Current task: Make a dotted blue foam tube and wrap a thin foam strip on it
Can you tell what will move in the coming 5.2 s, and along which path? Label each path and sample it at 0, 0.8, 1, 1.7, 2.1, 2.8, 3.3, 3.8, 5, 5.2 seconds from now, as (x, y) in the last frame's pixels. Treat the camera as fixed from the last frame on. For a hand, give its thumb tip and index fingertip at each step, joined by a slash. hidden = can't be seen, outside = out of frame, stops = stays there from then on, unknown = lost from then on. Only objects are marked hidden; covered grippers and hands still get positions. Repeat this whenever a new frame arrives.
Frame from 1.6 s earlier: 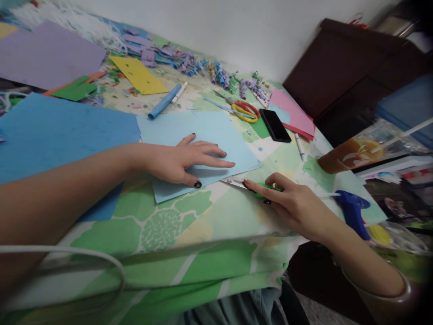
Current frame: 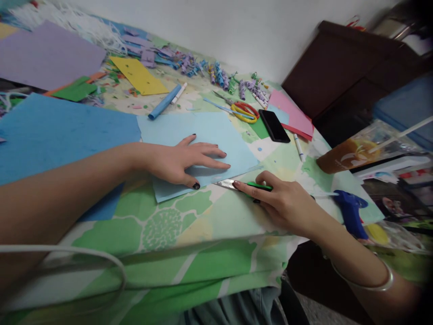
green utility knife: (246, 186) (246, 187) (247, 187) (246, 188) (247, 191) (274, 212) (277, 288) outside (272, 280) (274, 271)
light blue foam sheet: (196, 150) (196, 150) (196, 150) (196, 150) (196, 150) (196, 150) (196, 150) (189, 136) (204, 143) (204, 142)
left hand: (202, 186)/(229, 169) (204, 187)/(228, 178) (204, 184)/(228, 178) (203, 185)/(228, 179) (203, 185)/(228, 177) (206, 172)/(223, 147) (159, 206)/(208, 167) (183, 182)/(189, 187) (218, 197)/(226, 180) (221, 208)/(228, 179)
right hand: (260, 197)/(236, 182) (259, 200)/(235, 183) (259, 201)/(236, 184) (259, 204)/(236, 185) (260, 209)/(236, 188) (278, 241)/(269, 201) (268, 309)/(267, 248) outside/(274, 320) (282, 313)/(279, 256) (276, 294)/(269, 242)

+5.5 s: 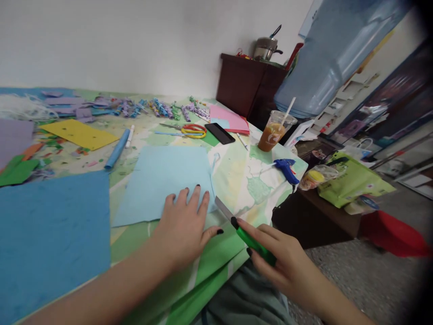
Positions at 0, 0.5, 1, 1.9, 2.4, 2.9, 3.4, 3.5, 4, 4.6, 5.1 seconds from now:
green utility knife: (247, 237) (243, 246) (243, 244) (246, 239) (247, 240) (247, 236) (243, 231) stops
left hand: (216, 223)/(209, 194) (208, 220)/(207, 201) (205, 220)/(221, 211) (204, 220)/(220, 213) (207, 224)/(222, 208) (206, 224)/(222, 208) (207, 225)/(221, 207) stops
right hand: (251, 248)/(236, 220) (248, 264)/(230, 232) (247, 259)/(230, 229) (251, 252)/(232, 227) (255, 251)/(235, 227) (255, 246)/(235, 224) (252, 241)/(232, 220) stops

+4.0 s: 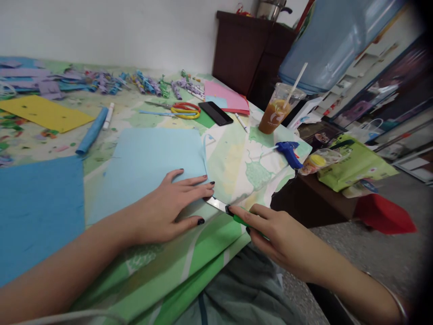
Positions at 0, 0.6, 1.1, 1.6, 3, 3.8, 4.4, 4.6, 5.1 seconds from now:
green utility knife: (239, 219) (240, 219) (240, 219) (248, 223) (251, 223) (250, 219) stops
left hand: (200, 218)/(216, 196) (201, 217)/(215, 197) (197, 219)/(218, 198) (197, 220)/(215, 201) (211, 194)/(217, 196) (215, 194)/(217, 198) stops
right hand: (249, 231)/(229, 209) (248, 230)/(228, 208) (249, 231)/(228, 209) (259, 232)/(236, 211) (262, 236)/(239, 213) stops

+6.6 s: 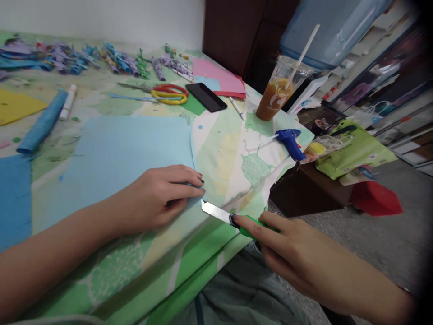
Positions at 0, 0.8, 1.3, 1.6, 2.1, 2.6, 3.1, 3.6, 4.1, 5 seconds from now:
green utility knife: (246, 227) (248, 227) (247, 227) (242, 225) (243, 225) (240, 222) (239, 220) (239, 221) (235, 222) (230, 218)
left hand: (188, 193)/(205, 197) (186, 193)/(203, 197) (186, 194)/(204, 196) (185, 194)/(203, 197) (185, 193)/(201, 195) (185, 191)/(201, 193) (187, 190)/(200, 182) (185, 192)/(199, 185) (186, 191)/(199, 185) (185, 191)/(198, 174)
right hand: (262, 247)/(234, 219) (262, 249)/(236, 219) (260, 247)/(234, 217) (255, 247)/(231, 217) (254, 245)/(230, 215) (253, 242)/(229, 212) (249, 241)/(226, 210) (249, 240)/(227, 210) (243, 243)/(224, 209) (239, 237)/(221, 205)

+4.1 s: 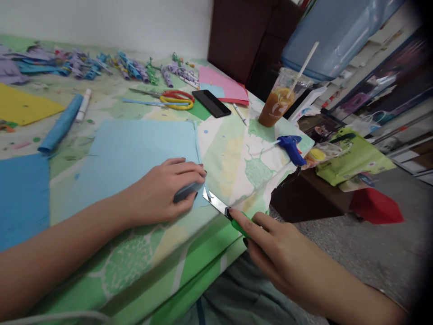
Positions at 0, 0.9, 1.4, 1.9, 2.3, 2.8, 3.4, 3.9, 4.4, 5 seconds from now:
green utility knife: (239, 223) (235, 219) (235, 219) (235, 219) (232, 217) (239, 212) (243, 207) (244, 206) (244, 206) (240, 209)
left hand: (194, 192)/(205, 186) (193, 191)/(205, 175) (193, 192)/(205, 181) (193, 191)/(204, 179) (192, 191)/(203, 179) (192, 191)/(206, 176) (193, 193)/(207, 181) (191, 221)/(214, 196) (186, 228)/(213, 202) (187, 229)/(213, 202)
right hand: (248, 242)/(229, 210) (244, 237)/(226, 206) (244, 235)/(224, 204) (242, 234)/(224, 203) (241, 232)/(223, 201) (251, 226)/(228, 201) (254, 216)/(229, 196) (255, 216)/(230, 196) (254, 217)/(231, 198) (249, 222)/(228, 199)

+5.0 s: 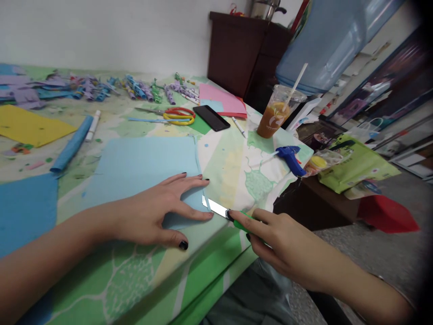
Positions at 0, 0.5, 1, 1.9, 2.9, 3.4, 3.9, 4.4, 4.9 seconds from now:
green utility knife: (241, 224) (237, 228) (235, 227) (233, 223) (227, 217) (225, 216) (225, 214) (226, 211) (228, 211)
right hand: (251, 237)/(229, 214) (245, 244)/(226, 214) (241, 244)/(224, 212) (239, 239)/(223, 210) (232, 234)/(219, 207) (232, 233)/(217, 207) (229, 230)/(217, 204) (231, 227)/(218, 201) (233, 224)/(219, 198)

